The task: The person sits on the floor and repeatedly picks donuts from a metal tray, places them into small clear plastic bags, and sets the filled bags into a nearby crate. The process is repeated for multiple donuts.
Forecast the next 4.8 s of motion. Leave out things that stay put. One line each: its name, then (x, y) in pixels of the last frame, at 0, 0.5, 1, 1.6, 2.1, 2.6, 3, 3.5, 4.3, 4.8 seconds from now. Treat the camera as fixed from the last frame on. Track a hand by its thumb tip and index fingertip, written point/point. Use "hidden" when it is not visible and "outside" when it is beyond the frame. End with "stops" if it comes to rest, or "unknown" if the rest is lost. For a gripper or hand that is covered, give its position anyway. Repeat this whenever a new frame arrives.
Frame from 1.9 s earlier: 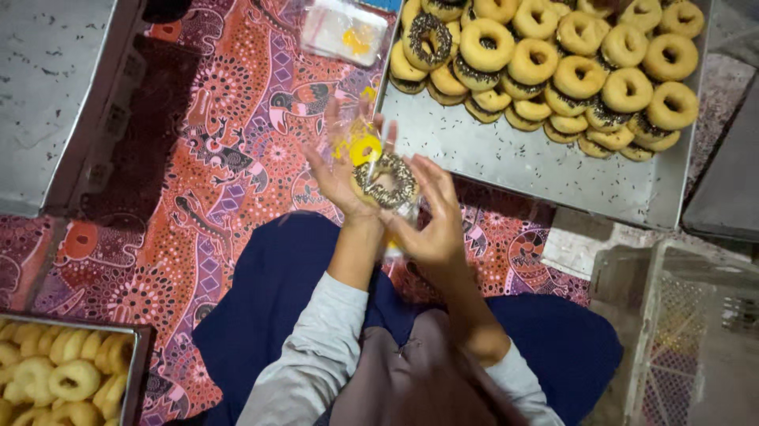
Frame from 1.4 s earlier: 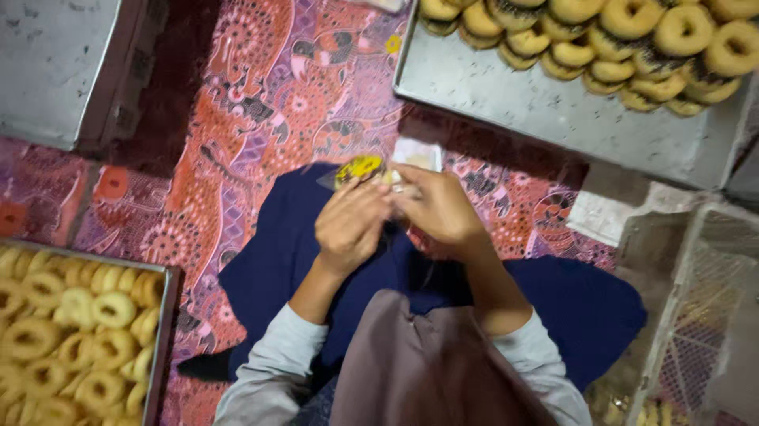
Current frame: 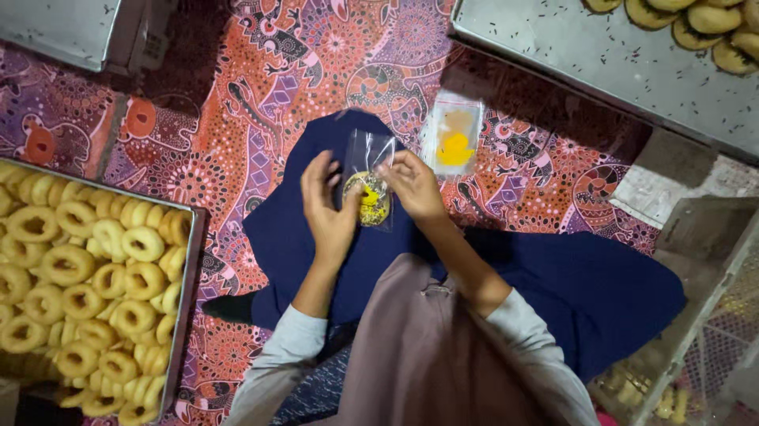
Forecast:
chocolate sprinkle donut: (368, 198) (348, 146) (499, 142) (503, 156) (507, 167) stops
clear plastic bag with yellow logo: (369, 183) (348, 146) (499, 142) (503, 156) (507, 167) stops
chocolate sprinkle donut: hidden hidden hidden hidden hidden outside (482, 30) (468, 44) (376, 191) (378, 205)
clear plastic bag with yellow logo: (454, 136) (454, 136) (469, 121) (495, 117) (493, 50) outside outside (458, 34) (376, 191) (379, 193)
left hand: (350, 180)/(342, 165) (325, 165)/(330, 174) (473, 124)/(470, 109) (481, 92)/(474, 59) (468, 57)/(453, 17) outside outside (475, 154)/(448, 79) (370, 175)/(374, 165) (339, 165)/(352, 159)
right hand: (385, 168)/(383, 165) (397, 162)/(399, 162) (515, 140)/(516, 138) (513, 106)/(514, 95) (484, 111)/(482, 82) outside (475, 73)/(494, 15) (467, 103)/(484, 32) (387, 169)/(378, 147) (392, 191)/(381, 174)

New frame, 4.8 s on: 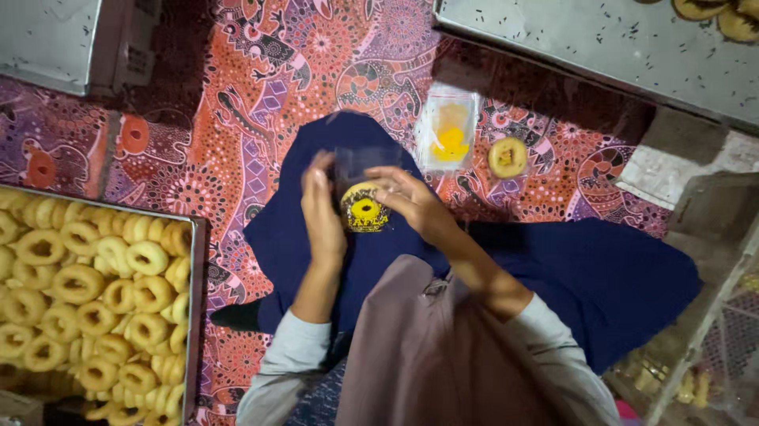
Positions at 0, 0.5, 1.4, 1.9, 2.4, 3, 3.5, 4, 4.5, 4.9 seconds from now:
chocolate sprinkle donut: (365, 207) (366, 175) (522, 144) stops
clear plastic bag with yellow logo: (365, 195) (366, 175) (522, 144) stops
chocolate sprinkle donut: hidden hidden hidden hidden outside (480, 44) (499, 37) (384, 189) (383, 177) (382, 192)
clear plastic bag with yellow logo: (449, 130) (449, 130) (480, 87) (523, 8) outside outside (501, 22) (385, 183) (383, 178) (382, 193)
left hand: (322, 168)/(336, 160) (343, 176)/(342, 189) (486, 94)/(482, 67) (495, 90)/(489, 55) outside outside (520, 135)/(464, 41) (357, 162)/(364, 157) (365, 176)/(367, 164) (369, 171)/(369, 156)
right hand: (383, 190)/(371, 172) (392, 171)/(397, 178) (491, 86)/(488, 80) (500, 76)/(514, 30) outside (461, 72)/(515, 14) (491, 75)/(530, 10) (395, 166)/(396, 161) (397, 142)/(386, 110) (385, 179)/(372, 153)

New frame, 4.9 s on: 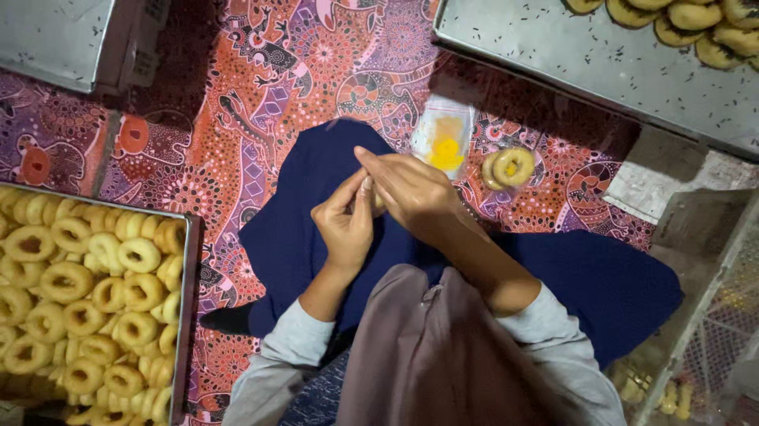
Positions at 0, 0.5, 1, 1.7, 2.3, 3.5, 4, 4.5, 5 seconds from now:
chocolate sprinkle donut: (514, 166) (514, 166) (514, 166) (509, 168) (504, 170) (696, 396) outside outside hidden
clear plastic bag with yellow logo: (514, 166) (514, 166) (514, 166) (509, 168) (504, 170) (696, 396) outside outside hidden
chocolate sprinkle donut: (378, 199) (353, 196) (357, 191) (526, 162) (519, 163) (715, 398) outside outside hidden
clear plastic bag with yellow logo: (378, 199) (350, 184) (355, 187) (526, 162) (519, 163) (715, 398) outside outside hidden
clear plastic bag with yellow logo: hidden hidden hidden (458, 131) (458, 131) (446, 139) (456, 136) (494, 125) (469, 33)
left hand: (367, 178)/(367, 164) (335, 196)/(310, 169) (320, 183)/(326, 182) (486, 160)/(478, 160) (498, 172)/(486, 164) (456, 135)/(445, 127) (460, 132)/(464, 127) (491, 88)/(498, 66) outside
right hand: (381, 186)/(370, 160) (381, 194)/(371, 176) (375, 175)/(375, 174) (524, 164)/(522, 155) (506, 159)/(504, 151) (716, 364)/(743, 363) (569, 168)/(599, 142) (535, 124)/(529, 106) outside

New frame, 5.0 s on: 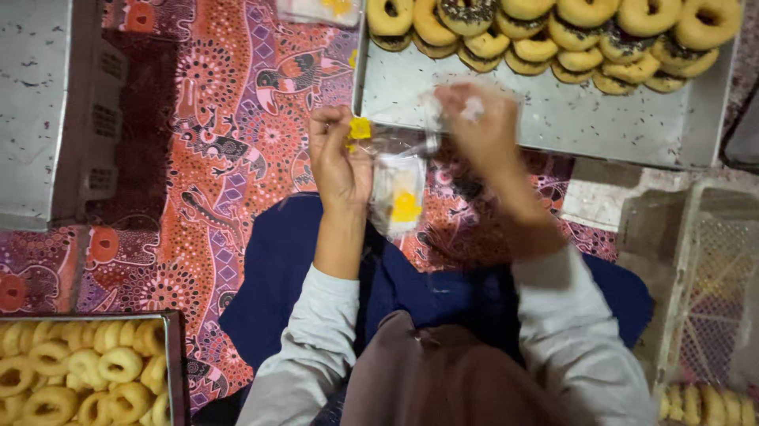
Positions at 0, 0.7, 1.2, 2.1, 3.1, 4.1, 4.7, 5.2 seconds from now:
chocolate sprinkle donut: (466, 9) (403, 150) (398, 157) (326, 297) (315, 269) (437, 203) (471, 217) (471, 217)
clear plastic bag with yellow logo: (374, 134) (361, 122) (393, 144) (329, 290) (312, 256) (437, 203) (471, 217) (471, 217)
clear plastic bag with yellow logo: hidden hidden hidden (386, 221) (386, 221) (402, 194) (403, 189) (418, 162)
left hand: (345, 114)/(334, 115) (337, 111)/(334, 92) (432, 220)/(361, 199) (306, 265)/(315, 258) (288, 274)/(296, 263) (406, 189)/(401, 185) (406, 182)/(389, 163) (397, 195)/(370, 168)
right hand: (438, 93)/(441, 87) (411, 182)/(419, 137) (398, 184)/(411, 130) (316, 292)/(301, 277) (325, 279)/(318, 258) (449, 192)/(450, 179) (414, 178)/(412, 173) (409, 192)/(408, 164)

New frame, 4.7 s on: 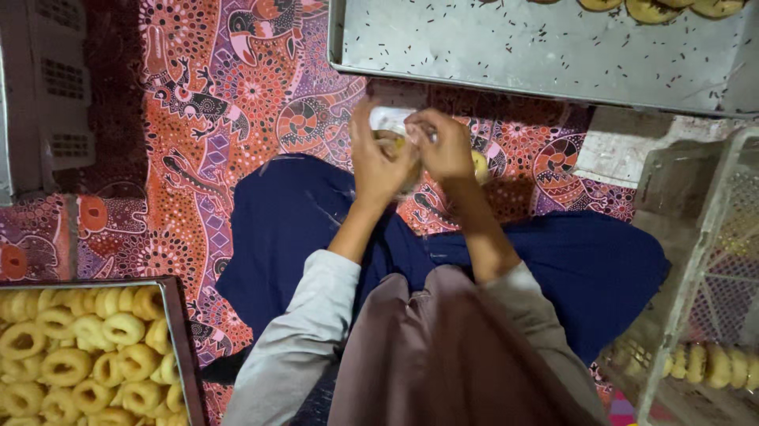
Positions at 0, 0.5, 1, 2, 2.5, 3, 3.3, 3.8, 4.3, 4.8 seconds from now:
chocolate sprinkle donut: hidden hidden outside (321, 214) (319, 263) (305, 244) (296, 220) (312, 229) (304, 229) (467, 162)
clear plastic bag with yellow logo: (395, 144) (403, 110) (296, 77) (300, 228) (306, 276) (289, 244) (285, 217) (303, 223) (299, 230) (467, 162)
clear plastic bag with yellow logo: hidden hidden hidden hidden hidden hidden hidden (383, 177) (383, 177) (400, 151)
left hand: (402, 135)/(382, 113) (388, 153)/(354, 121) (251, 66)/(280, 59) (317, 245)/(313, 238) (290, 238)/(299, 227) (273, 242)/(275, 222) (256, 238)/(260, 217) (290, 238)/(276, 220) (272, 249)/(279, 255) (402, 146)/(398, 135)
right hand: (413, 130)/(410, 123) (401, 148)/(399, 114) outside (339, 232)/(330, 199) (302, 260)/(288, 248) (350, 233)/(338, 190) (334, 232)/(324, 214) (330, 236)/(320, 210) (329, 219)/(336, 222) (477, 143)/(475, 138)

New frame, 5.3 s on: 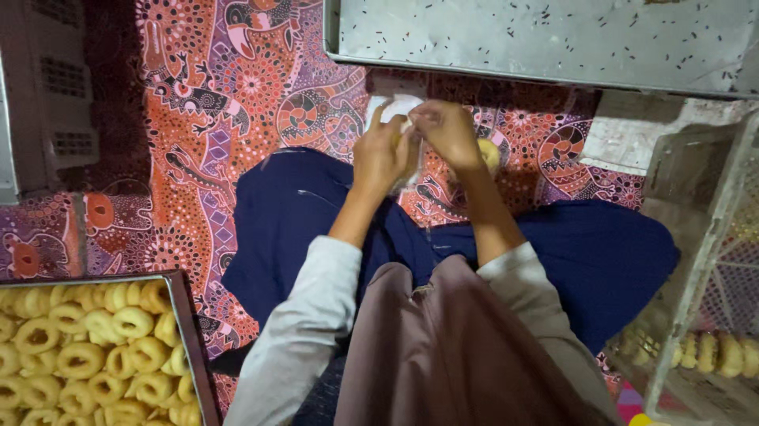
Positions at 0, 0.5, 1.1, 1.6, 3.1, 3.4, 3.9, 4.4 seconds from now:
chocolate sprinkle donut: (457, 189) (457, 189) (457, 189) (457, 189) (457, 189) (457, 189) (457, 189) (478, 178)
clear plastic bag with yellow logo: (455, 191) (455, 191) (455, 191) (455, 191) (455, 191) (455, 191) (455, 191) (478, 179)
chocolate sprinkle donut: (486, 155) (486, 155) (486, 155) (486, 155) (486, 155) (486, 155) (486, 155) (479, 168)
clear plastic bag with yellow logo: (486, 155) (486, 155) (486, 155) (486, 155) (486, 155) (486, 155) (486, 155) (479, 168)
chocolate sprinkle donut: hidden hidden outside (326, 105) (297, 254) (317, 241) (331, 216) (481, 160)
clear plastic bag with yellow logo: (401, 133) (406, 96) (264, 50) (280, 71) (270, 262) (303, 247) (327, 225) (483, 162)
left hand: (400, 134)/(394, 114) (395, 155)/(364, 125) (226, 47)/(254, 36) (251, 86)/(289, 35) (281, 244)/(281, 228) (269, 231)/(281, 216) (302, 223)/(304, 234) (480, 152)/(464, 153)
right hand: (416, 115)/(421, 105) (399, 137)/(403, 95) outside (342, 138)/(348, 72) (345, 215)/(344, 186) (329, 227)/(317, 208) (359, 201)/(364, 202) (502, 154)/(501, 148)

